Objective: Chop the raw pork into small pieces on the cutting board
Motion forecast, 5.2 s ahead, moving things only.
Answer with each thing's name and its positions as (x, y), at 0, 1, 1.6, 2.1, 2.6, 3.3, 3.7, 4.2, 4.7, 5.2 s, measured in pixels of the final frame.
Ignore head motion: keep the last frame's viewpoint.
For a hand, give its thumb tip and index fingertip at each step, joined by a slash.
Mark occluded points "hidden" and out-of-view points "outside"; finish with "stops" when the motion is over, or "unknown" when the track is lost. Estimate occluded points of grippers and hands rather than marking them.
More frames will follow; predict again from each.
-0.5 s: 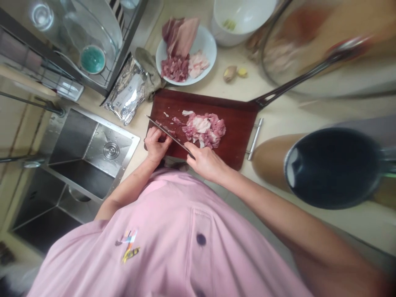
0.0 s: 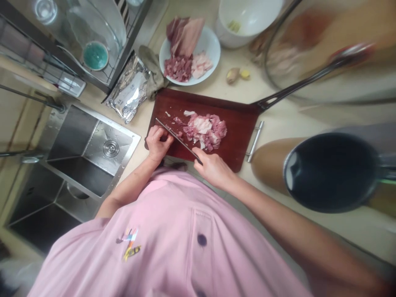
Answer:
steel cleaver with dark handle: (175, 136) (175, 138) (163, 126) (177, 139) (174, 133) (173, 124) (176, 138) (166, 129) (162, 124) (193, 121)
piece of raw pork: (165, 137) (164, 137) (163, 136) (164, 136) (165, 135) (164, 135) (164, 136) (163, 135) (164, 136) (173, 128)
left hand: (172, 133)/(165, 139) (170, 133)/(163, 139) (168, 133)/(166, 136) (169, 132)/(165, 135) (167, 134)/(165, 136) (167, 133)/(165, 134) (167, 133)/(164, 136) (167, 133)/(164, 137) (166, 134)/(164, 136) (163, 136)/(165, 133)
right hand: (191, 158)/(187, 148) (193, 160)/(187, 151) (186, 151)/(181, 144) (200, 166)/(193, 155) (191, 156)/(185, 150) (192, 151)/(186, 141) (196, 163)/(190, 155) (186, 154)/(181, 147) (183, 151)/(177, 145) (199, 151)/(203, 149)

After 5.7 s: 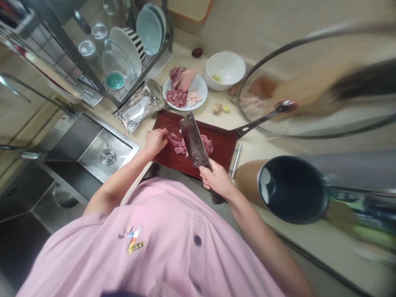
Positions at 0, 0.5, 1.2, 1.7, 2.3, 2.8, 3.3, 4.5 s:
steel cleaver with dark handle: (194, 142) (192, 144) (183, 146) (180, 144) (179, 147) (174, 139) (179, 141) (178, 148)
piece of raw pork: (173, 139) (175, 140) (176, 146) (175, 147) (174, 146) (173, 145) (174, 144) (159, 142)
left hand: (165, 137)/(168, 137) (173, 145)/(175, 144) (180, 150)/(179, 147) (177, 149)/(176, 148) (176, 150)/(176, 149) (175, 150)/(176, 149) (169, 148)/(172, 147) (159, 146)/(161, 137)
right hand: (198, 166)/(201, 166) (199, 171)/(196, 167) (196, 174)/(193, 165) (188, 166)/(186, 159) (193, 174)/(190, 164) (185, 164)/(182, 158) (191, 167)/(188, 159) (190, 170)/(185, 165)

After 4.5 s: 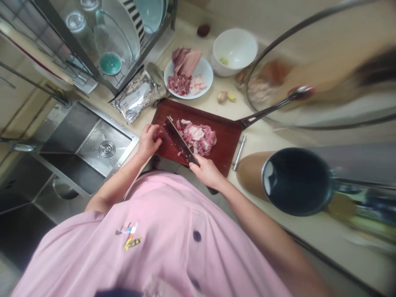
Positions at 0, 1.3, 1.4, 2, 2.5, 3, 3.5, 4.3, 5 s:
steel cleaver with dark handle: (179, 139) (177, 143) (173, 136) (175, 135) (177, 140) (169, 132) (174, 134) (181, 144) (182, 131)
piece of raw pork: (159, 134) (167, 142) (166, 140) (168, 141) (169, 142) (170, 141) (171, 141) (172, 142) (171, 139)
left hand: (159, 138)/(162, 128) (171, 139)/(170, 138) (170, 139)/(171, 138) (171, 142)/(173, 139) (174, 140)/(172, 140) (176, 141)/(173, 139) (175, 141)/(172, 142) (174, 142)/(174, 142) (173, 142)/(171, 137)
right hand: (191, 163)/(186, 157) (194, 169)/(190, 163) (186, 161)/(181, 156) (189, 159)/(185, 149) (193, 168)/(190, 157) (186, 159)/(184, 151) (188, 159)/(185, 151) (195, 166)/(191, 157) (195, 156)/(190, 145)

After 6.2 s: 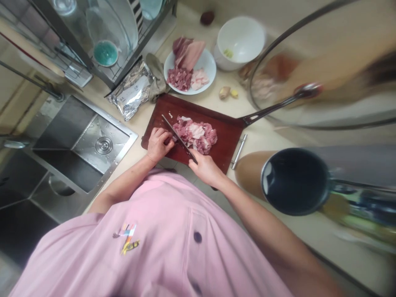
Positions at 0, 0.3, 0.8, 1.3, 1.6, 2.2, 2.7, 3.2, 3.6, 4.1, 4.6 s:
steel cleaver with dark handle: (176, 134) (179, 138) (175, 135) (164, 122) (172, 130) (179, 137) (175, 131) (172, 140) (170, 137) (173, 139) (174, 139)
piece of raw pork: (170, 139) (172, 140) (169, 139) (168, 139) (168, 138) (159, 131) (160, 133) stops
left hand: (172, 139)/(171, 138) (172, 142)/(172, 140) (173, 139)/(171, 140) (172, 139)/(169, 141) (171, 138)/(170, 139) (157, 139)/(160, 130) (162, 134)/(164, 134) (165, 132)/(163, 134) (164, 133)/(163, 135) stops
right hand: (189, 158)/(184, 150) (195, 167)/(191, 155) (188, 161)/(184, 151) (179, 148)/(174, 142) (188, 156)/(183, 147) (189, 160)/(183, 154) (189, 159)/(185, 148) (191, 166)/(187, 156) (183, 159)/(179, 150) (192, 166)/(186, 157) (186, 161)/(181, 153)

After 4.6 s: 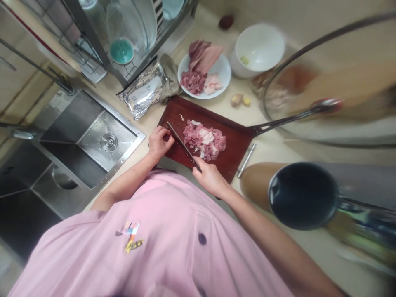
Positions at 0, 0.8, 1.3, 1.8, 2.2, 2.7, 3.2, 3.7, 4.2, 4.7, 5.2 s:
steel cleaver with dark handle: (181, 142) (169, 130) (178, 136) (169, 128) (180, 128) (167, 125) (180, 127) (167, 125) (169, 131) (179, 132) (188, 134)
piece of raw pork: (167, 137) (166, 137) (166, 137) (166, 138) (166, 137) (166, 137) (166, 137) (165, 137) (166, 138) (172, 135) (177, 136)
left hand: (170, 136)/(170, 137) (172, 136)/(169, 137) (170, 136)/(169, 137) (171, 137)/(169, 138) (168, 137)/(169, 137) (170, 137)/(168, 138) (169, 137)/(168, 137) (169, 137)/(167, 138) (169, 137)/(167, 138) (172, 139)/(172, 134) (176, 137)/(178, 134)
right hand: (193, 165)/(188, 156) (184, 156)/(180, 148) (193, 162)/(188, 152) (184, 156)/(179, 149) (191, 156)/(185, 146) (182, 155)/(177, 147) (189, 154)/(183, 144) (182, 155)/(177, 148) (182, 153)/(176, 147) unknown

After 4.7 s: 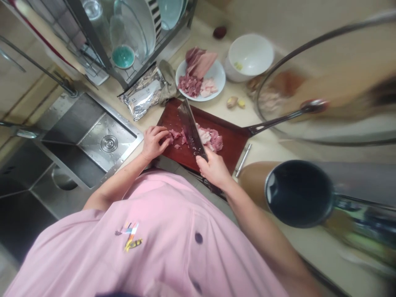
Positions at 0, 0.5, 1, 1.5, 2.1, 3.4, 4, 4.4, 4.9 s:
steel cleaver with dark handle: (177, 132) (187, 133) (182, 141) (178, 135) (179, 138) (173, 137) (171, 133) (168, 129) hidden

